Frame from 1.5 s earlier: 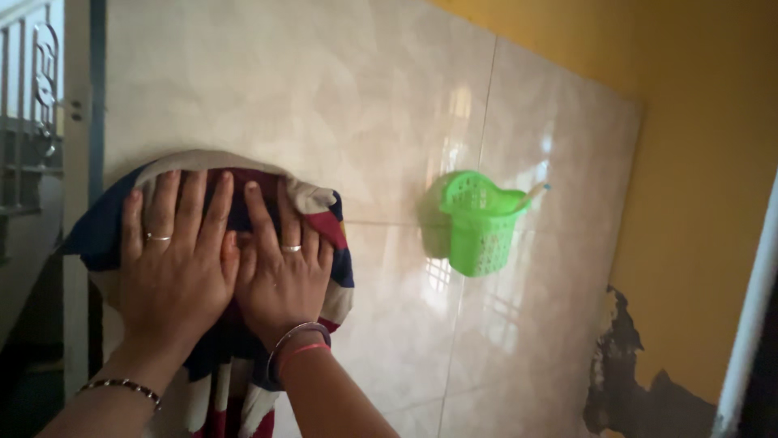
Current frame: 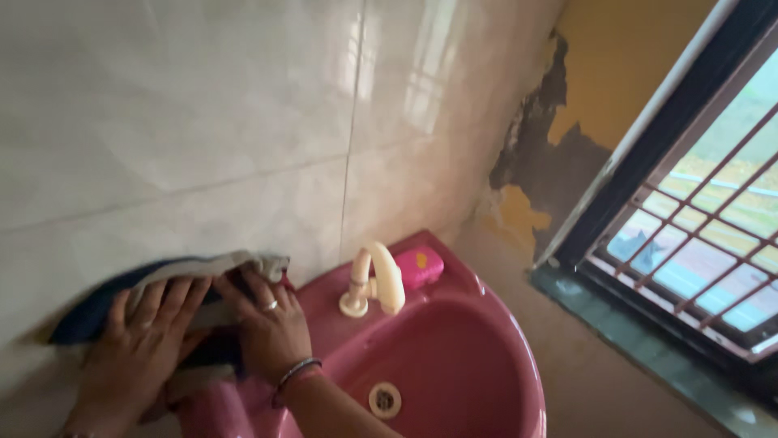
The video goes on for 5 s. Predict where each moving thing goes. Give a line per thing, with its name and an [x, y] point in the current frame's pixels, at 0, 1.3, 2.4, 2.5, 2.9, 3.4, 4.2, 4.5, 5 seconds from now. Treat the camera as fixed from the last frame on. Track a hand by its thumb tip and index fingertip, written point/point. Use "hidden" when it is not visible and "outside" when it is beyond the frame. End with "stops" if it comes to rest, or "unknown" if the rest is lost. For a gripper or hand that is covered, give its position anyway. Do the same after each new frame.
striped red, navy and cream cloth: [194, 316] [243, 344] [256, 376] [258, 378] outside outside outside [496, 417] outside
left hand: [199, 329]/[202, 271] [247, 370]/[266, 321] [257, 369]/[269, 347] [250, 370]/[263, 352] outside/[263, 421] outside outside outside/[495, 426] outside
right hand: [240, 318]/[218, 277] [263, 370]/[271, 323] [267, 385]/[282, 330] [270, 387]/[280, 336] outside/[281, 422] outside outside/[501, 435] [508, 430]/[491, 401] outside

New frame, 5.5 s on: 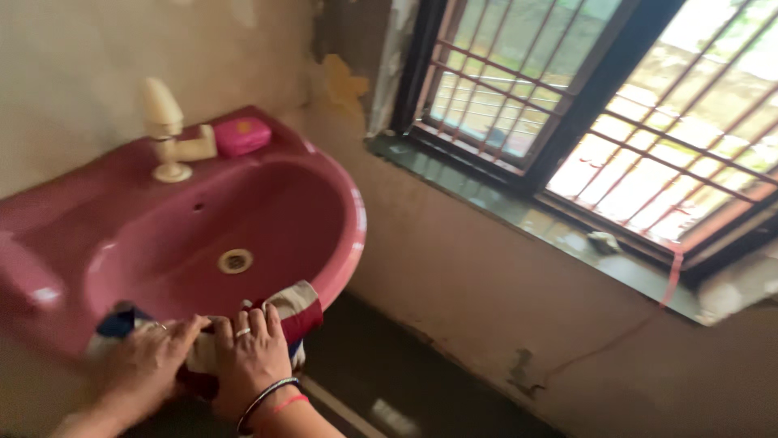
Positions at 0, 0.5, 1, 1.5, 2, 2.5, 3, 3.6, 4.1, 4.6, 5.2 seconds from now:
striped red, navy and cream cloth: [209, 341] [128, 283] [113, 222] [109, 214] [94, 277] [130, 315] [111, 266] [120, 249] [222, 330] [312, 326] [334, 283]
left hand: [167, 351]/[201, 315] [99, 312]/[105, 296] [116, 214]/[125, 192] [115, 192]/[125, 160] [90, 258]/[32, 245] [114, 320]/[100, 313] [91, 231]/[32, 247] [100, 232]/[58, 225] [215, 310]/[196, 323] [315, 347]/[283, 322] [314, 316]/[308, 293]
right hand: [208, 389]/[228, 315] [120, 311]/[125, 266] [111, 210]/[127, 170] [111, 198]/[134, 163] [99, 282]/[97, 245] [116, 328]/[116, 277] [70, 273]/[104, 219] [92, 277]/[110, 221] [221, 377]/[233, 314] [338, 330]/[322, 290] [335, 277]/[359, 254]

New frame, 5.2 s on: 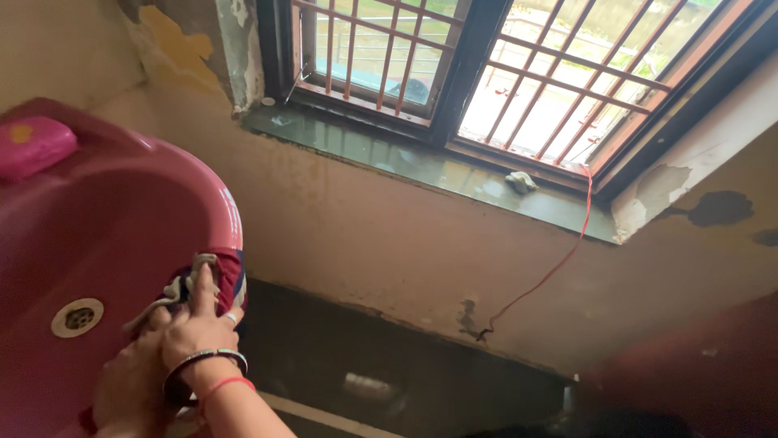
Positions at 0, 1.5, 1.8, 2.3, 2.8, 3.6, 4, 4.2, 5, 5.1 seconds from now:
striped red, navy and cream cloth: [192, 310] [162, 159] [169, 150] [131, 109] [105, 75] [80, 111] [64, 102] [73, 89] [91, 101] [89, 95]
pink soap box: [29, 146] [29, 146] [29, 146] [29, 146] outside outside outside outside outside outside
left hand: [185, 354]/[167, 330] [192, 193]/[166, 149] [187, 176]/[169, 124] [108, 123]/[124, 113] [12, 94]/outside outside outside outside outside outside
right hand: [181, 309]/[212, 264] [152, 148]/[200, 126] [180, 149]/[205, 134] [100, 108]/[119, 63] [46, 79]/[36, 29] outside outside outside outside/[14, 64] outside

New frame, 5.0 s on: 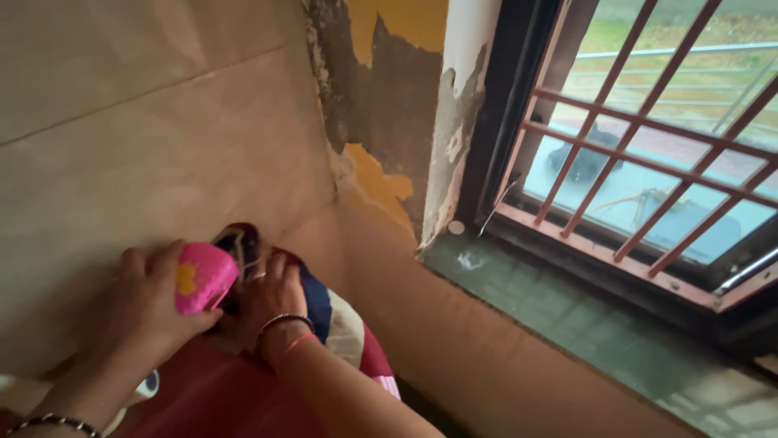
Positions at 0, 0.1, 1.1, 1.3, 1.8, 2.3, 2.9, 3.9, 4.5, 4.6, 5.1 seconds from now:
striped red, navy and cream cloth: [294, 310] [294, 306] [307, 325] [303, 347] [319, 384] [318, 388] [292, 384] outside outside outside outside
pink soap box: [198, 280] [200, 279] [207, 285] [211, 300] [220, 321] [218, 318] [227, 323] stops
left hand: [215, 312]/[180, 241] [215, 314]/[179, 244] [221, 319]/[186, 255] [199, 331]/[190, 274] [208, 354]/[203, 296] [207, 332]/[191, 291] [184, 341]/[189, 313] outside outside/[275, 429] outside/[281, 420] outside
right hand: [219, 313]/[236, 275] [213, 324]/[224, 280] [274, 356]/[250, 319] [284, 374]/[249, 361] [315, 420]/[282, 422] [317, 432]/[269, 437] [240, 399]/[200, 381] outside outside/[283, 434] outside/[288, 432] outside

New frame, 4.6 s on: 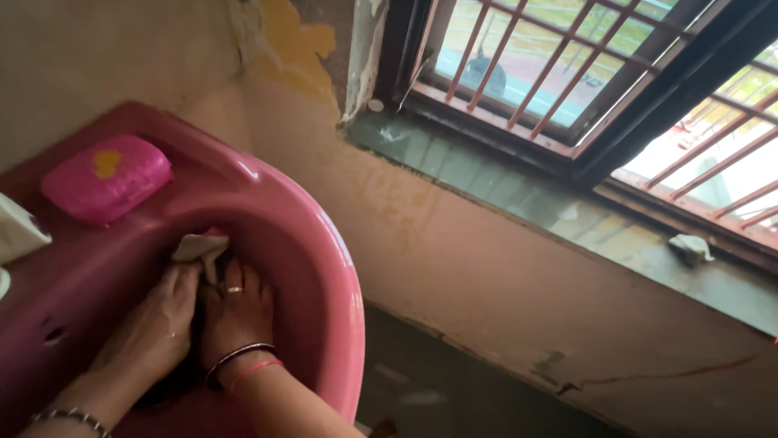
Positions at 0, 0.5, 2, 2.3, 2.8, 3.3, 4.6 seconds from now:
striped red, navy and cream cloth: [201, 286] [146, 374] [178, 394] outside outside [80, 338] outside
left hand: [174, 308]/[197, 268] [134, 372]/[132, 368] [168, 382]/[178, 323] outside/[104, 398] outside outside outside
right hand: [204, 306]/[206, 278] outside/[135, 404] [196, 366]/[186, 328] outside/[117, 411] outside [23, 394]/outside outside

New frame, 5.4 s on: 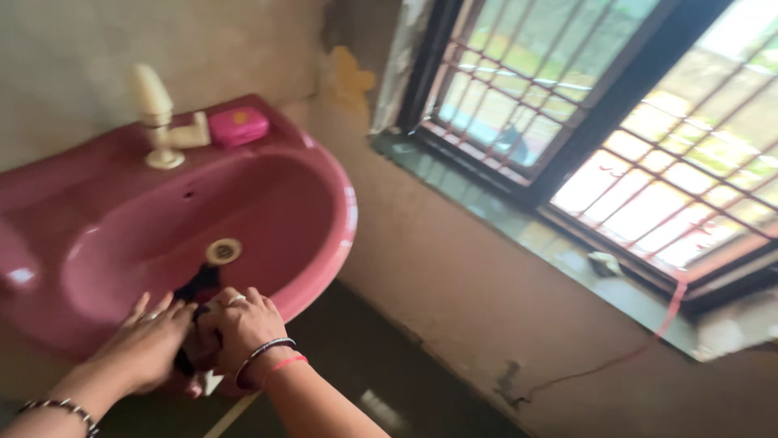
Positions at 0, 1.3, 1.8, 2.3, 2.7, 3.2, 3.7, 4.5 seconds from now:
striped red, navy and cream cloth: [201, 331] [195, 333] [257, 314] [201, 324] [171, 349] [220, 349] [298, 321] [193, 335]
left hand: [191, 393]/[187, 302] [170, 376]/[183, 312] [274, 370]/[246, 330] [140, 344]/[143, 330] [145, 378]/[151, 305] [220, 411]/[196, 317] [321, 350]/[286, 273] [164, 341]/[182, 320]
right hand: [215, 363]/[205, 346] [196, 387]/[196, 323] [283, 345]/[269, 309] [165, 371]/[175, 323] [202, 387]/[189, 279] [230, 353]/[216, 315] [330, 347]/[290, 279] [187, 381]/[203, 321]

